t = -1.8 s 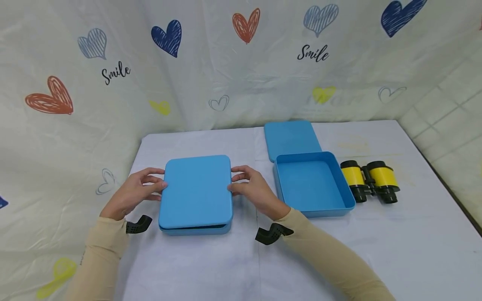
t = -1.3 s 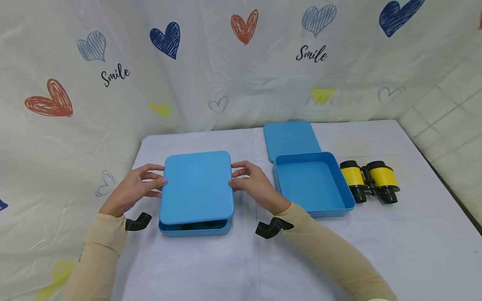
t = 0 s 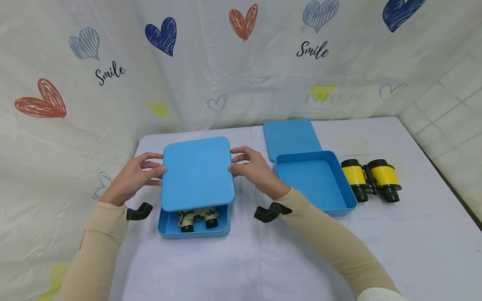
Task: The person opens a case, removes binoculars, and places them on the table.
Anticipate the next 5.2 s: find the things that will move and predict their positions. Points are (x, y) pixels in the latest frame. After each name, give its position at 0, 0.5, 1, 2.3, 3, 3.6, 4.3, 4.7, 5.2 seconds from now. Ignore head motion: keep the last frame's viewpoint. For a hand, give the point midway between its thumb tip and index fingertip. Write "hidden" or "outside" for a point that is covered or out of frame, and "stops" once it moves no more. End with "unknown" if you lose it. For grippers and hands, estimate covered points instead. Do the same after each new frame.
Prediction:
blue square lid: (197, 174) (197, 166) (199, 160) (202, 144) (205, 142) (206, 144) (209, 148) (209, 150) (211, 153)
left hand: (171, 162) (170, 156) (174, 150) (180, 133) (184, 133) (185, 136) (190, 142) (191, 145) (193, 146)
right hand: (235, 159) (235, 152) (236, 147) (238, 135) (238, 134) (238, 137) (239, 141) (240, 141) (240, 147)

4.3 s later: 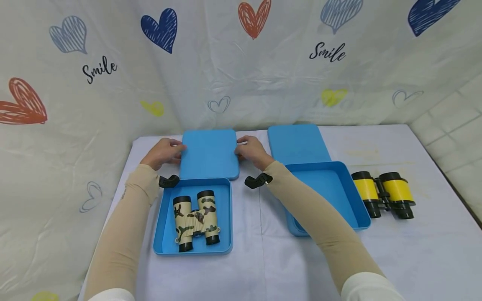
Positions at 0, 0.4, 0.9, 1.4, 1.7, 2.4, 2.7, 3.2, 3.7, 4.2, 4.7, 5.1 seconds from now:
left hand: (189, 146) (191, 149) (192, 151) (188, 154) (187, 156) (178, 165) (178, 174) (177, 186) (173, 191) (169, 203) stops
right hand: (242, 146) (243, 147) (243, 153) (243, 151) (240, 153) (225, 161) (221, 168) (212, 182) (208, 190) (205, 195) (200, 200) (196, 212)

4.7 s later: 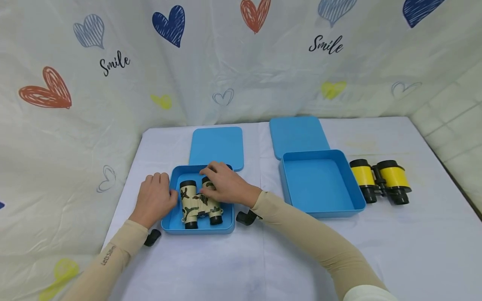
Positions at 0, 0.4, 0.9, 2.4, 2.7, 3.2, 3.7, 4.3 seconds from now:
camouflage binoculars: (201, 202) (201, 202) (200, 202) (201, 202) (201, 203) (201, 201) (202, 197) (205, 189)
right hand: (205, 183) (201, 195) (203, 204) (205, 208) (204, 209) (204, 205) (205, 201) (209, 194)

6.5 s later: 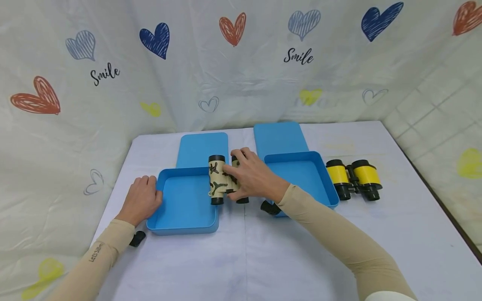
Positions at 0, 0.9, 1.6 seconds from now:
camouflage binoculars: (228, 178) (236, 183) (237, 188)
right hand: (234, 184) (240, 188) (242, 193)

